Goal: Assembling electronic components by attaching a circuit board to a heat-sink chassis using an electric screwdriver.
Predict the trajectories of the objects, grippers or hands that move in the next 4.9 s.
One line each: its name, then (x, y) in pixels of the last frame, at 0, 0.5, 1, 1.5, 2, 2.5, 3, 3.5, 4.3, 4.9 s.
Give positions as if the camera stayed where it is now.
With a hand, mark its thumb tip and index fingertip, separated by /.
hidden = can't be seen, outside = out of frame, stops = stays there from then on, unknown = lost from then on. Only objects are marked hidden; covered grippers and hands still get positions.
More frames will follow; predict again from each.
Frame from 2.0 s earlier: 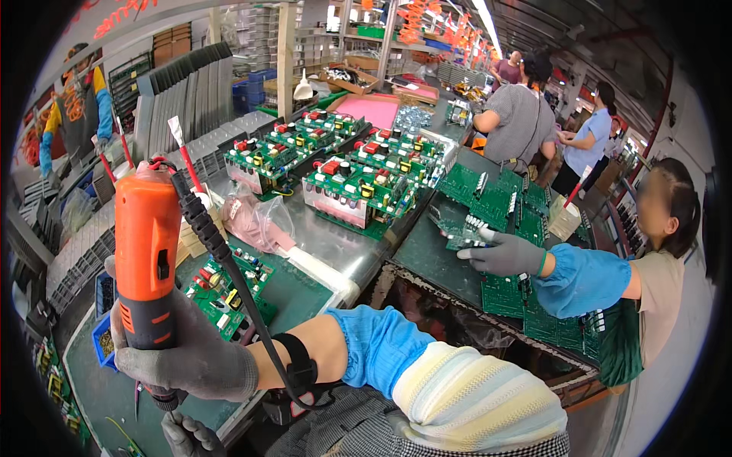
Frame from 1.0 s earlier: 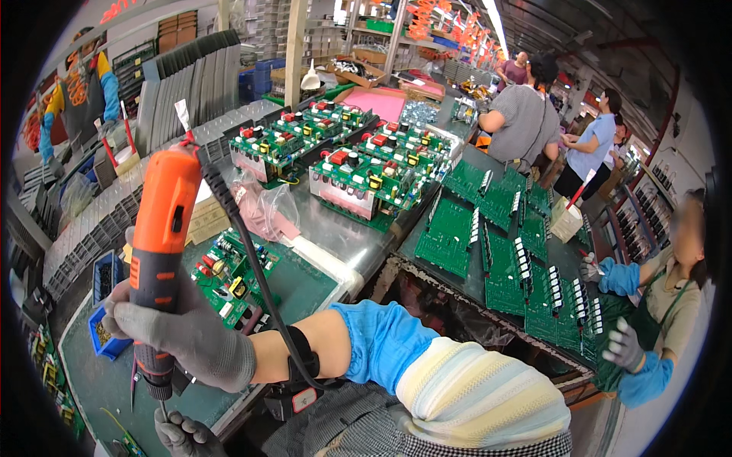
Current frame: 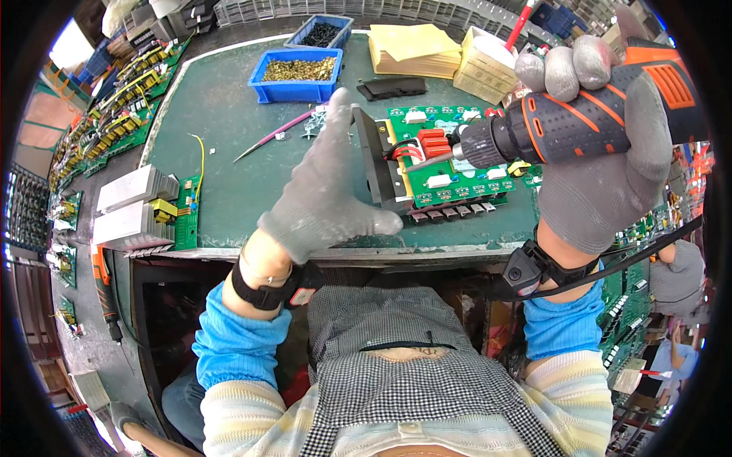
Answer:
orange and gray electric screwdriver: (583, 120) (575, 129) (557, 99) (447, 67) (507, 32) (623, 293) (541, 273) (527, 273) (513, 273) (542, 281)
green circuit board assembly with heat sink: (444, 158) (444, 158) (444, 158) (444, 158) (444, 158) (444, 158) (452, 145) (458, 144) (450, 147) (450, 147)
small silver screw: (403, 171) (400, 178) (388, 197) (387, 216) hidden hidden hidden hidden hidden hidden
left hand: (391, 221)/(338, 92) (402, 214)/(349, 90) (407, 212)/(357, 96) (410, 208)/(370, 92) (401, 205)/(358, 92) (394, 226)/(392, 81) (416, 200)/(461, 135) (451, 190)/(450, 130) (295, 134)/(273, 94) (264, 124)/(255, 125)
right hand: (657, 111)/(615, 69) (643, 123)/(598, 52) (589, 58)/(546, 6) outside outside (575, 285)/(629, 260) (520, 257)/(546, 248) (504, 263)/(539, 241) (535, 283)/(524, 245) (559, 281)/(532, 266)

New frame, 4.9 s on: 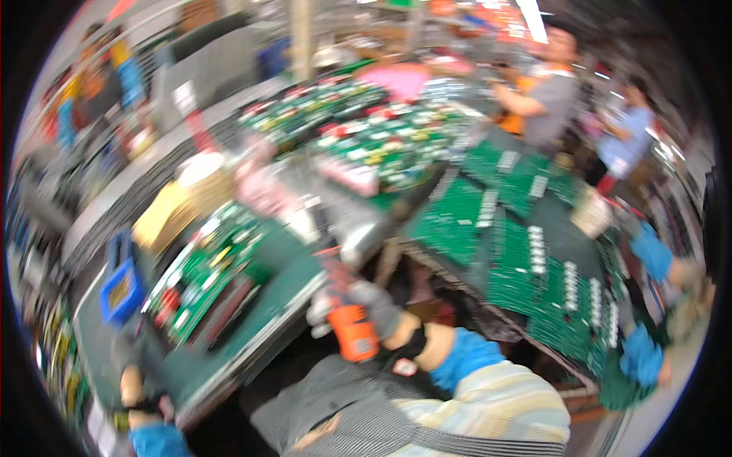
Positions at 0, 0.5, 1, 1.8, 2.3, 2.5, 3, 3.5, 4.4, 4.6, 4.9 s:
orange and gray electric screwdriver: (343, 299) (278, 341) (255, 372) (258, 349) (272, 351) (275, 357) (291, 325) (210, 312) (184, 347) (179, 356) (170, 368)
small silver screw: hidden hidden hidden (132, 314) (134, 304) (137, 297) hidden hidden hidden hidden hidden
left hand: (137, 339)/(134, 342) (96, 340)/(95, 321) (115, 340)/(117, 319) (118, 317)/(132, 309) (123, 301)/(135, 295) (123, 297)/(138, 293) (91, 295)/(103, 274) (163, 387)/(169, 378) (158, 391)/(156, 381) (156, 404)/(153, 393) (198, 382)/(192, 367)
right hand: (358, 285)/(325, 298) (280, 365)/(245, 311) (266, 395)/(222, 340) (268, 373)/(233, 320) (279, 370)/(240, 333) (285, 367)/(243, 350) (298, 347)/(256, 299) (208, 339)/(175, 302) (129, 421)/(106, 398) (127, 429)/(104, 406) (176, 396)/(146, 360)

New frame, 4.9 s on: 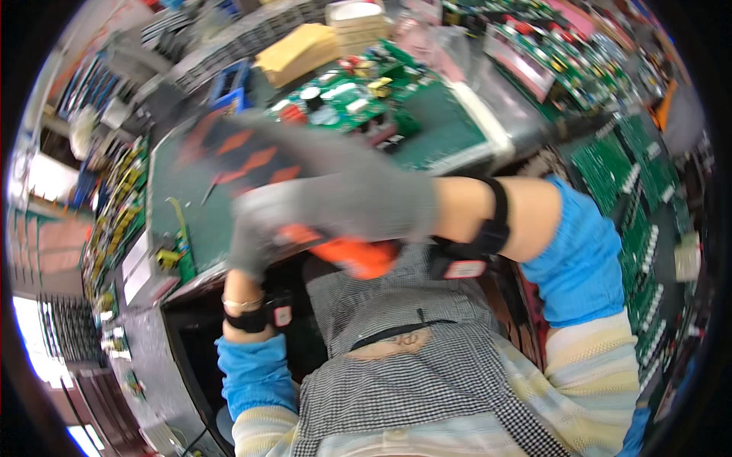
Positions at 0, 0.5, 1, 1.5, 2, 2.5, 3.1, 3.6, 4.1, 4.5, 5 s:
orange and gray electric screwdriver: (269, 177) (471, 127) (471, 142) (480, 236) (458, 254) (450, 249) (458, 256) (461, 257) (459, 256) stops
small silver screw: hidden outside outside (395, 110) (356, 137) (352, 139) (364, 137) (361, 137) stops
left hand: (277, 224)/(276, 207) (305, 198)/(299, 196) (311, 199)/(301, 198) (327, 200)/(307, 156) (337, 153)/(329, 105) (329, 146)/(326, 102) (331, 137)/(326, 102) (335, 139)/(326, 107) (332, 139)/(328, 108) (338, 140)/(329, 108) (325, 137)/(323, 103)
right hand: (261, 213)/(235, 165) (477, 134)/(454, 124) (478, 155)/(455, 139) (492, 253)/(458, 203) (470, 262)/(432, 227) (461, 251)/(420, 226) (472, 244)/(431, 233) (471, 244)/(430, 237) (469, 253)/(434, 242) (457, 267)/(429, 239) (455, 264)/(429, 234)

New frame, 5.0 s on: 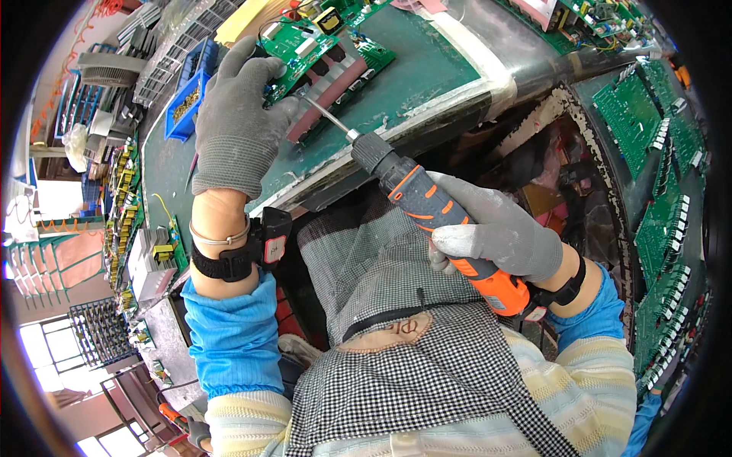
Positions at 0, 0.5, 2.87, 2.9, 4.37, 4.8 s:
orange and gray electric screwdriver: (444, 223) (444, 219) (442, 229) (443, 229) (428, 227) (438, 232)
right hand: (439, 240)/(413, 198) (431, 246)/(417, 183) (426, 225)/(407, 214) (423, 231)/(407, 218) (429, 259)/(410, 237) (450, 270)/(415, 209)

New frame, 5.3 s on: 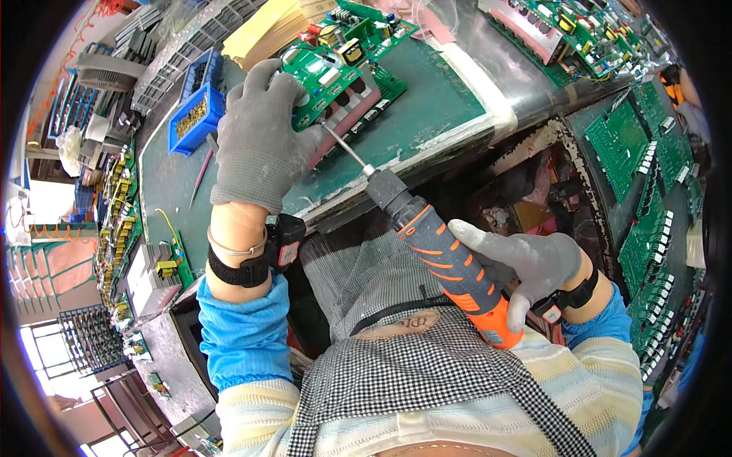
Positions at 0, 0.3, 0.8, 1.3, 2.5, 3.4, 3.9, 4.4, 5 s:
orange and gray electric screwdriver: (448, 257) (448, 255) (446, 252) (460, 253) (530, 187) (513, 160) (516, 146) (486, 147) (399, 58)
green circuit board assembly with heat sink: (329, 80) (329, 79) (327, 81) (326, 84) (312, 93) (318, 85) (366, 68) (376, 70) (284, 99)
left hand: (305, 126)/(293, 95) (307, 126)/(293, 95) (303, 124)/(293, 90) (302, 120)/(294, 87) (208, 155)/(198, 136) (353, 206)/(358, 183) (348, 174)/(352, 147) (304, 101)/(318, 80) (274, 182)/(272, 162)
right hand: (517, 338)/(454, 223) (472, 306)/(430, 220) (445, 287)/(422, 228) (462, 264)/(437, 246) (534, 206)/(509, 157) (522, 161)/(503, 135) (526, 137)/(511, 112) (497, 136)/(490, 102) (399, 33)/(385, 42)

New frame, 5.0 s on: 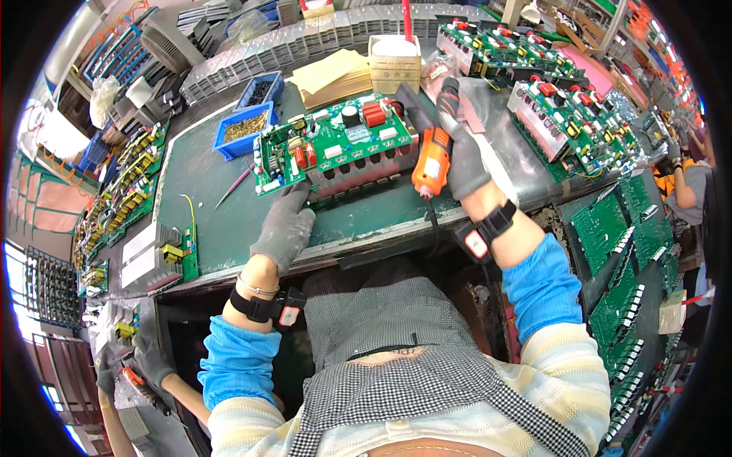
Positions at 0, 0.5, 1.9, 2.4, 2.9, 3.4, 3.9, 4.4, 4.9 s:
orange and gray electric screwdriver: (439, 137) (475, 177) (477, 165) (511, 197) (483, 219) (365, 261) (382, 258) (421, 268) (445, 281)
small silver screw: hidden hidden hidden hidden hidden (228, 162) (255, 163) (321, 146) (379, 163)
left hand: (307, 212)/(307, 194) (339, 183)/(340, 108) (397, 156)/(360, 102) (242, 176)/(245, 165) (265, 174)/(269, 166) (206, 152)/(222, 158) (241, 150)/(255, 155) (313, 130)/(318, 136) (355, 172)/(360, 126)
right hand: (445, 117)/(431, 121) (483, 156)/(466, 144) (489, 152)/(464, 148) (529, 184)/(499, 189) (508, 214)/(471, 220) (367, 294)/(347, 227) (378, 287)/(366, 219) (423, 293)/(396, 237) (448, 295)/(425, 258)

